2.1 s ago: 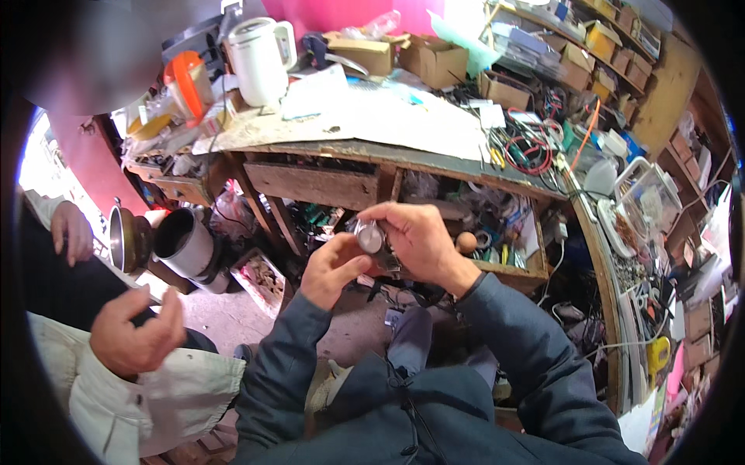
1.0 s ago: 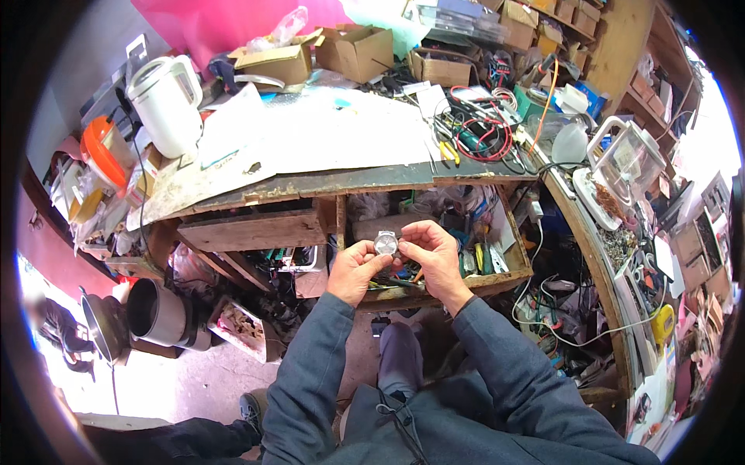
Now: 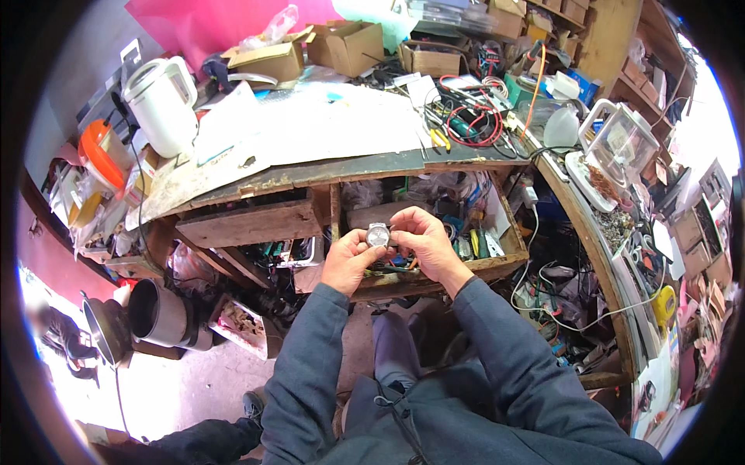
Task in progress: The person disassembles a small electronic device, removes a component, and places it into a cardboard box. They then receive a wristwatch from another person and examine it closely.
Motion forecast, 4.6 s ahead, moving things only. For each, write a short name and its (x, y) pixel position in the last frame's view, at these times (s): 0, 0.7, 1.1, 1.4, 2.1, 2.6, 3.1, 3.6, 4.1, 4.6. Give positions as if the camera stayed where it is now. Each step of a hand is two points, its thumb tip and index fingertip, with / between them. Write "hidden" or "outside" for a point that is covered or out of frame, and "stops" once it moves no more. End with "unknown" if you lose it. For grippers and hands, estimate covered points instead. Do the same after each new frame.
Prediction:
right hand: (394, 234)/(394, 221) (394, 235)/(393, 222) (394, 234)/(391, 223) (392, 234)/(387, 223) (394, 223)/(394, 244) stops

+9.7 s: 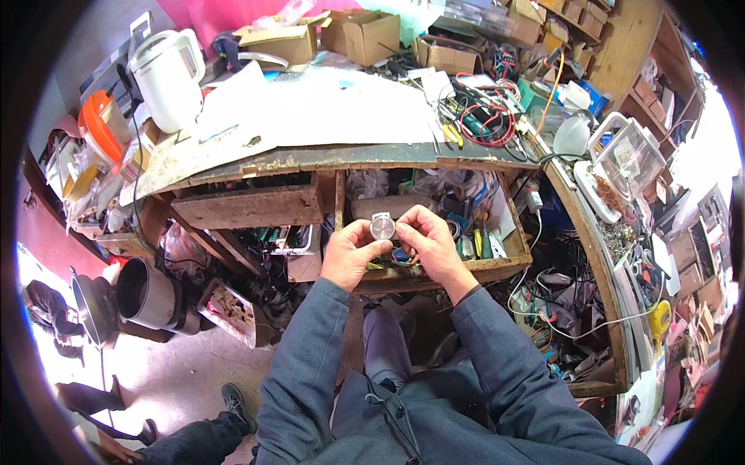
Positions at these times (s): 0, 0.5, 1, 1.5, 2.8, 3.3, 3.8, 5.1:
silver wristwatch: (382, 227) (382, 228) (383, 229) (383, 228) (382, 225) (382, 227) (380, 227) (102, 373)
left hand: (389, 245)/(384, 232) (389, 246)/(387, 231) (389, 247)/(389, 232) (388, 246)/(390, 229) (389, 242)/(387, 221) (390, 244)/(390, 223) (388, 243)/(387, 220) (101, 379)/(100, 369)
right hand: (398, 225)/(401, 230) (399, 227)/(403, 231) (399, 229)/(404, 232) (400, 227)/(403, 231) (397, 221)/(397, 227) (397, 223)/(398, 230) (394, 225)/(396, 231) (393, 240)/(392, 240)

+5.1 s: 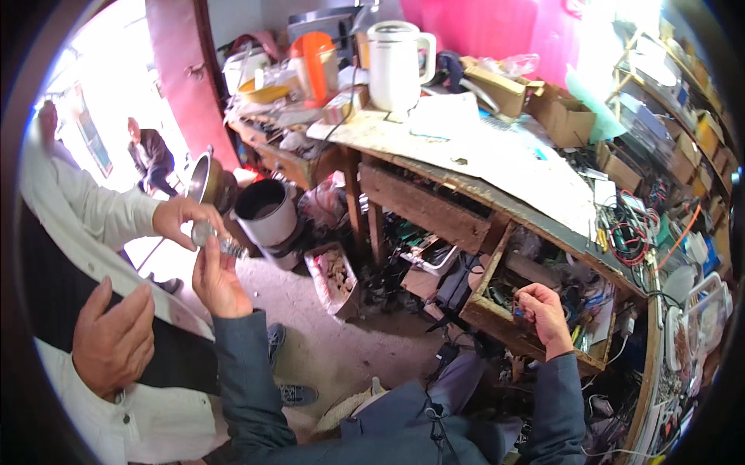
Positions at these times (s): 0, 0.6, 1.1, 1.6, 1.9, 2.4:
black cable with adapter: (432, 409) (432, 409) (426, 418) (412, 357) (411, 334) (484, 312)
left hand: (206, 239)/(209, 232) (213, 277)/(198, 262) (422, 395)/(429, 391) (439, 337)/(440, 339) (443, 310)/(439, 320) (478, 286)/(472, 299)
right hand: (521, 295)/(520, 294) (526, 289)/(522, 290) (527, 288)/(525, 289) (517, 293)/(517, 293) (505, 303)/(507, 301) (432, 341)/(435, 342)

